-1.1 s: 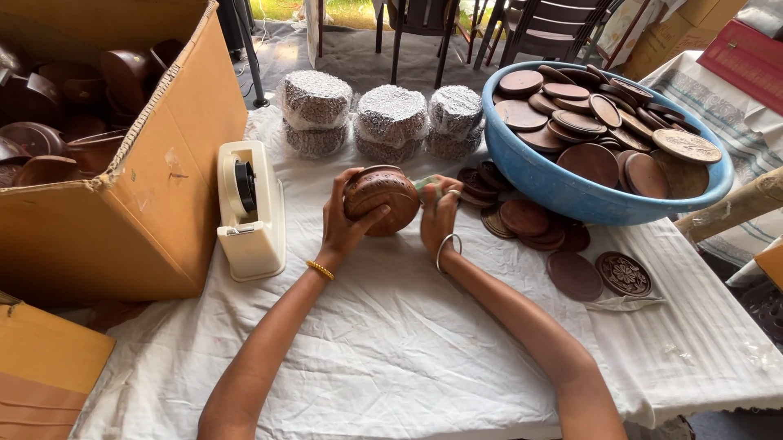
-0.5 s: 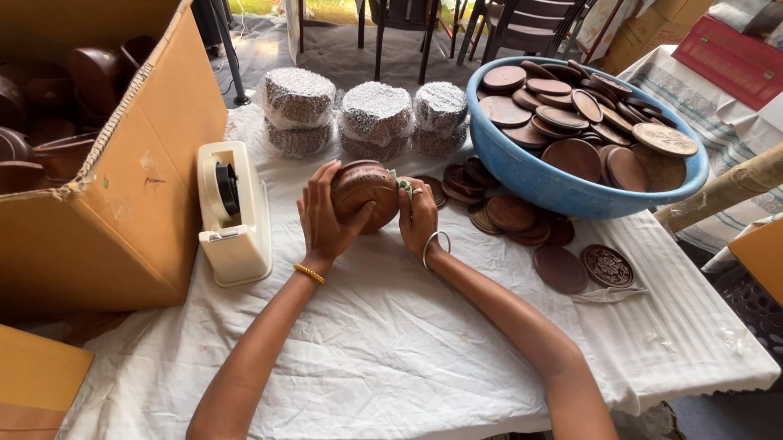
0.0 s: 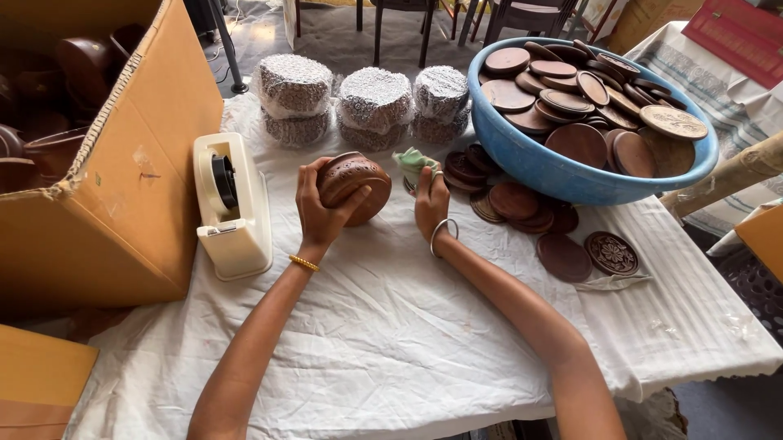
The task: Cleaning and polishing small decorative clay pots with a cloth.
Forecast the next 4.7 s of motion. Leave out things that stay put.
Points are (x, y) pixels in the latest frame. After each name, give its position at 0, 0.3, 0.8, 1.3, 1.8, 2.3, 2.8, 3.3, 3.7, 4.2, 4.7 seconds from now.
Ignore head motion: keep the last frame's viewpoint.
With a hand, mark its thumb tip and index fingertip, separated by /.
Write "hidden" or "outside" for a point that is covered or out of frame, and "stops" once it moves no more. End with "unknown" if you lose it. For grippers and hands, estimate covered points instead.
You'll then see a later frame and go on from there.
brown carved round holder: (356, 188) (373, 189) (366, 189) (372, 192) (376, 193) (377, 194) (382, 203) (375, 206) (374, 204) (372, 188) (360, 185)
small green cloth: (415, 164) (403, 157) (393, 180) (405, 169) (407, 168) (408, 171) (409, 181) (402, 200) (399, 196) (396, 196) (398, 208)
left hand: (369, 189)/(331, 160) (361, 182)/(348, 173) (386, 199)/(352, 160) (383, 208)/(361, 180) (383, 210)/(358, 178) (388, 213)/(359, 187) (382, 218)/(361, 193) (375, 217)/(357, 194) (382, 217)/(359, 194) (364, 212)/(358, 190) (348, 199)/(359, 187)
right hand: (428, 167)/(416, 168) (421, 163)/(398, 163) (391, 184)/(387, 157) (396, 186)/(407, 152) (389, 193)/(403, 154) (387, 205)/(400, 160) (382, 223)/(404, 163) (374, 225)/(386, 195) (376, 222)/(391, 192) (405, 199)/(385, 181) (392, 216)/(381, 192)

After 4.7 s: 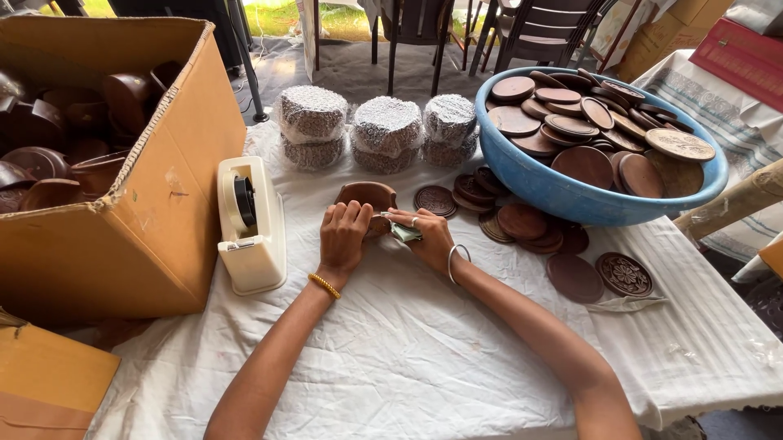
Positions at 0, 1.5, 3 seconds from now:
small green cloth: (404, 229) (392, 222) (426, 189)
left hand: (355, 220)/(365, 208) (359, 214)/(362, 205) (381, 226)/(363, 207)
right hand: (398, 236)/(387, 213) (398, 233)/(384, 204) (432, 196)/(436, 170)

